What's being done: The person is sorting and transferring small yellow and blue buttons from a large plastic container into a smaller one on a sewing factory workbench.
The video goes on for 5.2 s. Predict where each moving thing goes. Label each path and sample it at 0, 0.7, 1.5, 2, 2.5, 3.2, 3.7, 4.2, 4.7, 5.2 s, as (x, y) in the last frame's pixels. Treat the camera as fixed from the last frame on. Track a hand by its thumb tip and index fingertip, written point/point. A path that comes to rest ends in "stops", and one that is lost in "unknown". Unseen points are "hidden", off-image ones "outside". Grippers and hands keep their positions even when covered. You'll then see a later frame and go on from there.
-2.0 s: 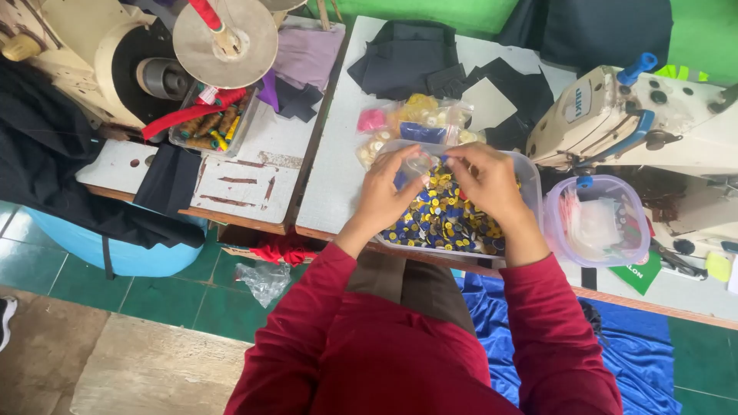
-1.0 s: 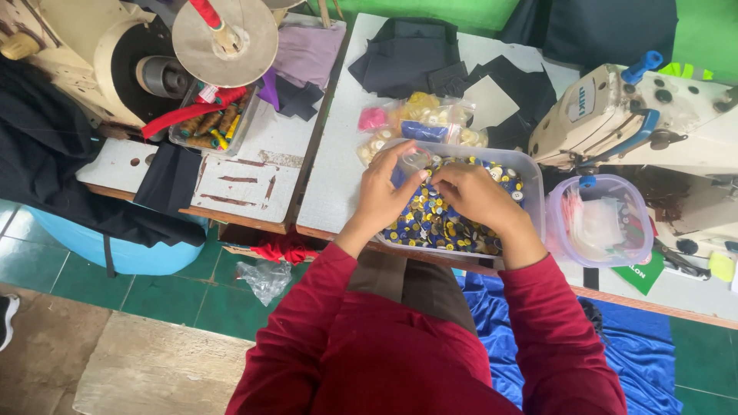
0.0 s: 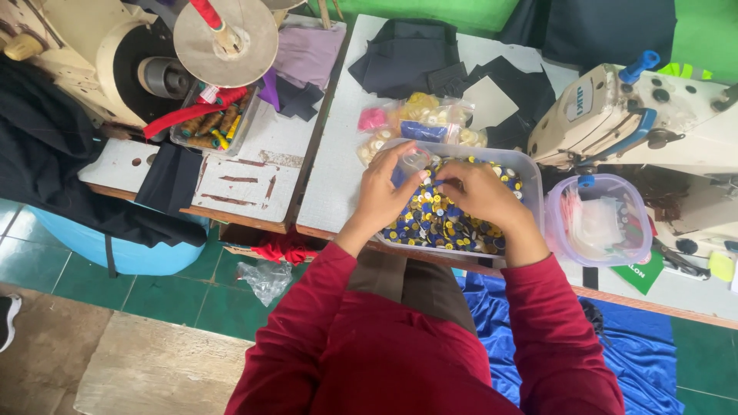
left hand: (425, 172)/(415, 141) (430, 182)/(424, 150) (429, 181)/(424, 150) (428, 181)/(423, 151) (432, 185)/(423, 152) (430, 180)/(420, 146) (432, 186)/(423, 151) (418, 166)/(391, 124) (419, 167)/(396, 126) (423, 173)/(408, 136)
right hand: (441, 185)/(435, 177) (456, 170)/(449, 163) (453, 176)/(448, 172) (460, 171)/(454, 164) (432, 166)/(428, 156) (457, 197)/(447, 189) (437, 164)/(436, 155) (410, 196)/(407, 191) (409, 205)/(408, 204) (443, 171)/(441, 163)

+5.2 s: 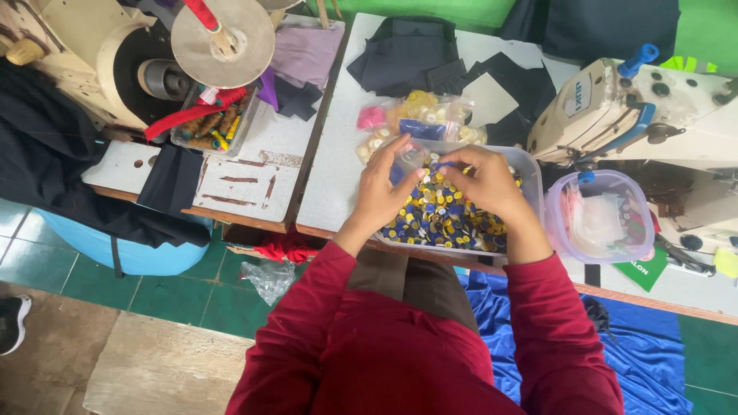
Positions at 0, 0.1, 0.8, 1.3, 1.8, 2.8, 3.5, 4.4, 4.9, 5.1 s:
blue button: (443, 165) (454, 151) hidden hidden hidden hidden hidden hidden hidden hidden
right hand: (443, 169)/(441, 161) (450, 154)/(449, 146) (423, 183)/(417, 182) (421, 184)/(418, 184) (435, 210)/(422, 203) (428, 165)/(427, 163) (431, 168)/(426, 164) (439, 174)/(432, 166) (447, 164)/(443, 158) (448, 165)/(447, 162)

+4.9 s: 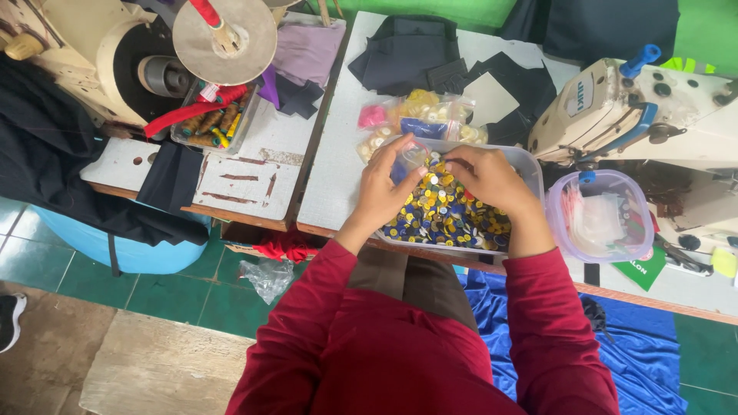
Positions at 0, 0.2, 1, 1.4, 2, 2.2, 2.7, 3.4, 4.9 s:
left hand: (425, 169)/(412, 134) (425, 170)/(412, 133) (431, 178)/(419, 138) (428, 170)/(410, 131) (428, 170)/(411, 131) (427, 170)/(411, 131) (428, 170)/(412, 133) (432, 179)/(421, 142) (436, 185)/(427, 144)
right hand: (448, 163)/(444, 158) (450, 164)/(449, 161) (435, 158)/(427, 149) (443, 167)/(436, 163) (447, 172)/(446, 167) (446, 164)/(437, 155) (441, 170)/(439, 166) (437, 167)/(424, 163) (439, 162)/(434, 155)

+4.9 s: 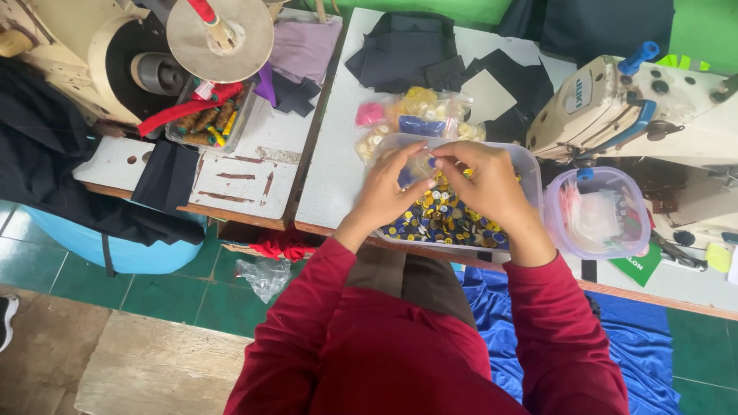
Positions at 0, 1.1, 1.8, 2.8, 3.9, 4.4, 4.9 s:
left hand: (435, 183)/(426, 142) (427, 167)/(414, 131) (427, 168)/(414, 132) (427, 169)/(414, 133) (434, 180)/(427, 141) (432, 175)/(422, 137) (436, 180)/(427, 141)
right hand: (438, 160)/(433, 153) (403, 234)/(395, 215) (472, 223)/(469, 182) (459, 185)/(454, 183) (454, 152)/(448, 148) (472, 160)/(469, 156) (456, 153)/(453, 147)

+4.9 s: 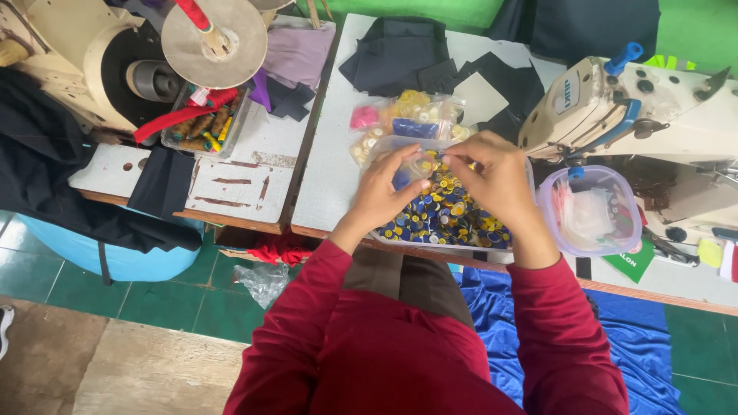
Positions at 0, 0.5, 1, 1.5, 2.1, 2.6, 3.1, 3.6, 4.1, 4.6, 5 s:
right hand: (448, 156)/(445, 152) (463, 197)/(462, 191) (475, 190)/(467, 183) (461, 197)/(454, 188) (464, 202)/(457, 195) (441, 173)/(438, 167) (452, 182)/(442, 176) (464, 193)/(456, 191) (458, 203)/(453, 195) (457, 201)/(458, 197) (459, 196)/(461, 193)

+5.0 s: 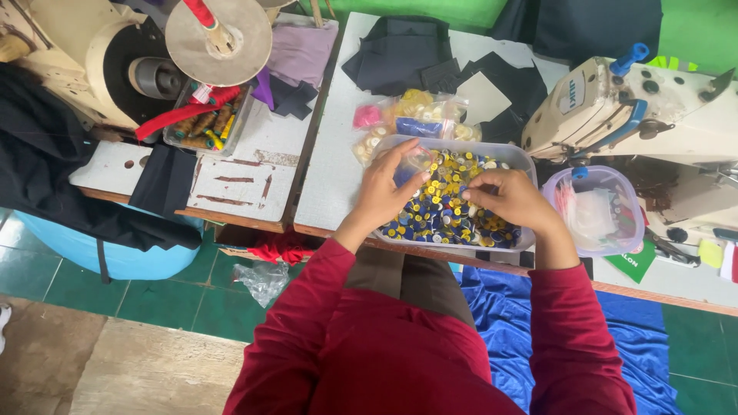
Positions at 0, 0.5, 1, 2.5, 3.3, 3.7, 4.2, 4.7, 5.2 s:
right hand: (462, 194)/(464, 191) (464, 174)/(464, 170) (438, 162)/(428, 163) (448, 197)/(443, 194) (468, 192)/(467, 191) (443, 156)/(440, 153) (451, 181)/(439, 176) (443, 187)/(438, 181) (440, 191)/(438, 181)

